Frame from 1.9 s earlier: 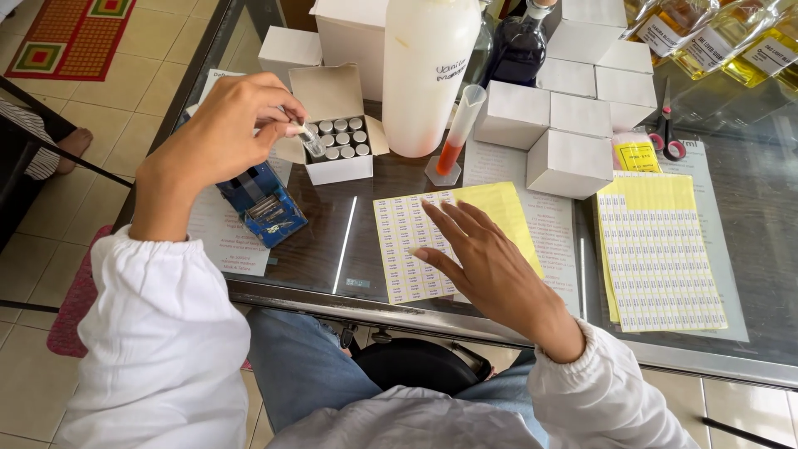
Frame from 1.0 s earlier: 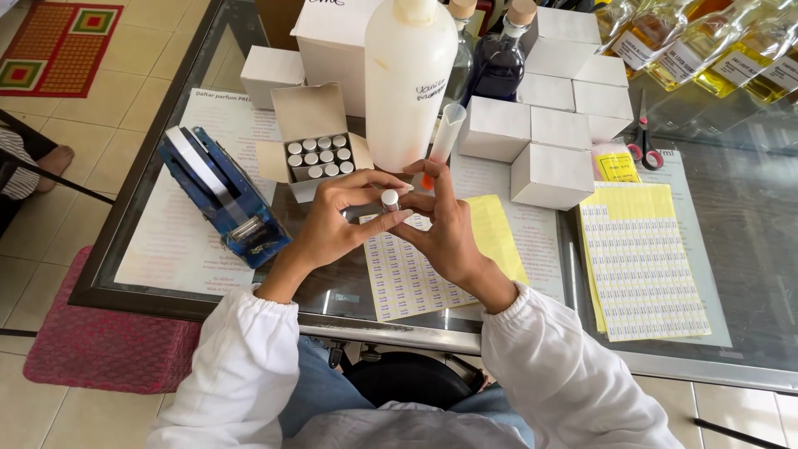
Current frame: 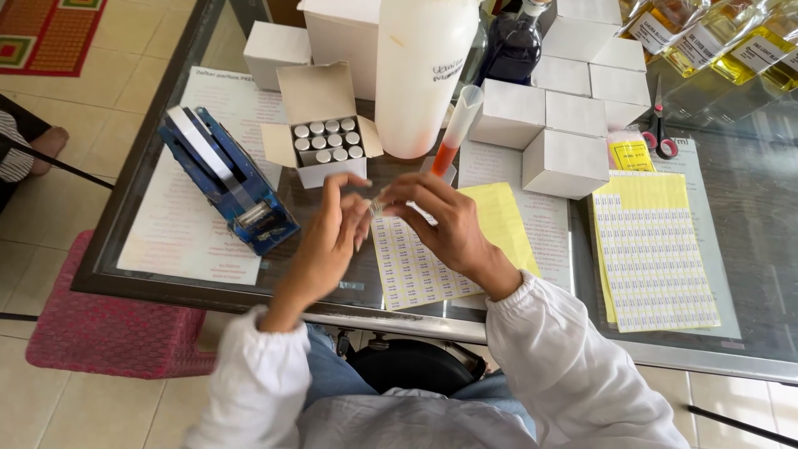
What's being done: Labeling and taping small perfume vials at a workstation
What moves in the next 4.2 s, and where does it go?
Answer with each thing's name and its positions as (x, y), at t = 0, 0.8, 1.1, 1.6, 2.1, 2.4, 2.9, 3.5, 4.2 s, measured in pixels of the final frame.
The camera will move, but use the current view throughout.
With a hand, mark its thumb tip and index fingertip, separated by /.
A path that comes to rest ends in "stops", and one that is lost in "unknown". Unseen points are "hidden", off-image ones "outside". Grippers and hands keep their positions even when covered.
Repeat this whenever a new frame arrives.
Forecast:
small clear glass vial: (372, 208) (349, 241) (351, 234) (385, 228) (388, 232) (389, 232) (389, 232) (388, 230) (373, 223)
silver vial cap: (384, 203) (381, 191) stops
small roller-ball vial plug: hidden (354, 225) (362, 218) (400, 224) hidden hidden hidden hidden hidden
left hand: (360, 203)/(366, 190) (358, 240)/(358, 232) (369, 237)/(359, 218) (395, 234)/(392, 218) (393, 235)/(402, 227) (395, 235)/(404, 230) (396, 233)/(398, 226) (390, 233)/(397, 225) (384, 227)/(378, 215)
right hand: (383, 205)/(380, 198) (374, 191)/(369, 178) (385, 193)/(388, 185) (398, 223)/(403, 223) (397, 231)/(404, 235) (399, 228)/(404, 236) (401, 225)/(414, 234) (402, 222)/(414, 233) (412, 193)/(401, 182)

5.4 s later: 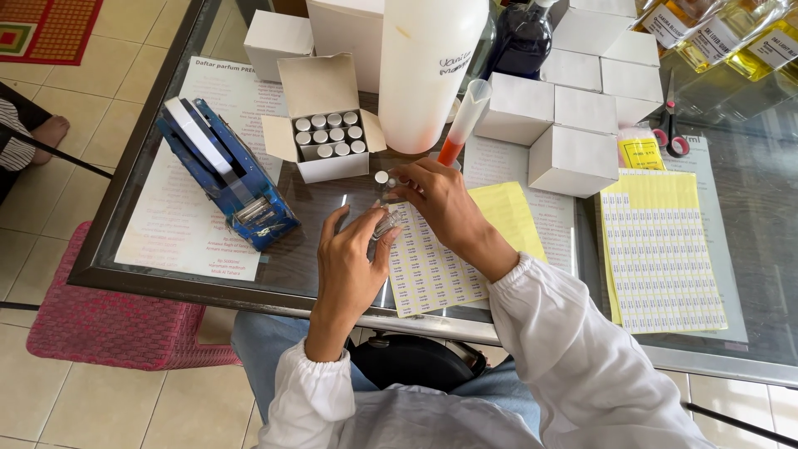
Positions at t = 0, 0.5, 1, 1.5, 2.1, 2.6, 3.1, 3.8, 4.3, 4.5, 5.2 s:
small clear glass vial: (384, 224) (388, 223) (410, 196) (455, 148) (446, 167) (446, 161) (445, 163) stops
plastic measuring cylinder: (463, 126) (463, 126) (466, 129) (494, 120) (508, 119) (507, 122) (514, 121) (520, 118) stops
left hand: (399, 230)/(387, 216) (400, 231)/(387, 218) (420, 208)/(410, 187) (472, 159)/(455, 130) (466, 177)/(443, 158) (468, 166)/(446, 146) (467, 168)/(447, 157) stops
right hand: (395, 186)/(392, 171) (451, 142)/(525, 99) (443, 142)/(472, 121) (476, 125)/(505, 107) (498, 112)/(507, 102) (504, 114)/(507, 108) (511, 112)/(514, 111) (517, 109)/(515, 108) (520, 111)/(516, 111) stops

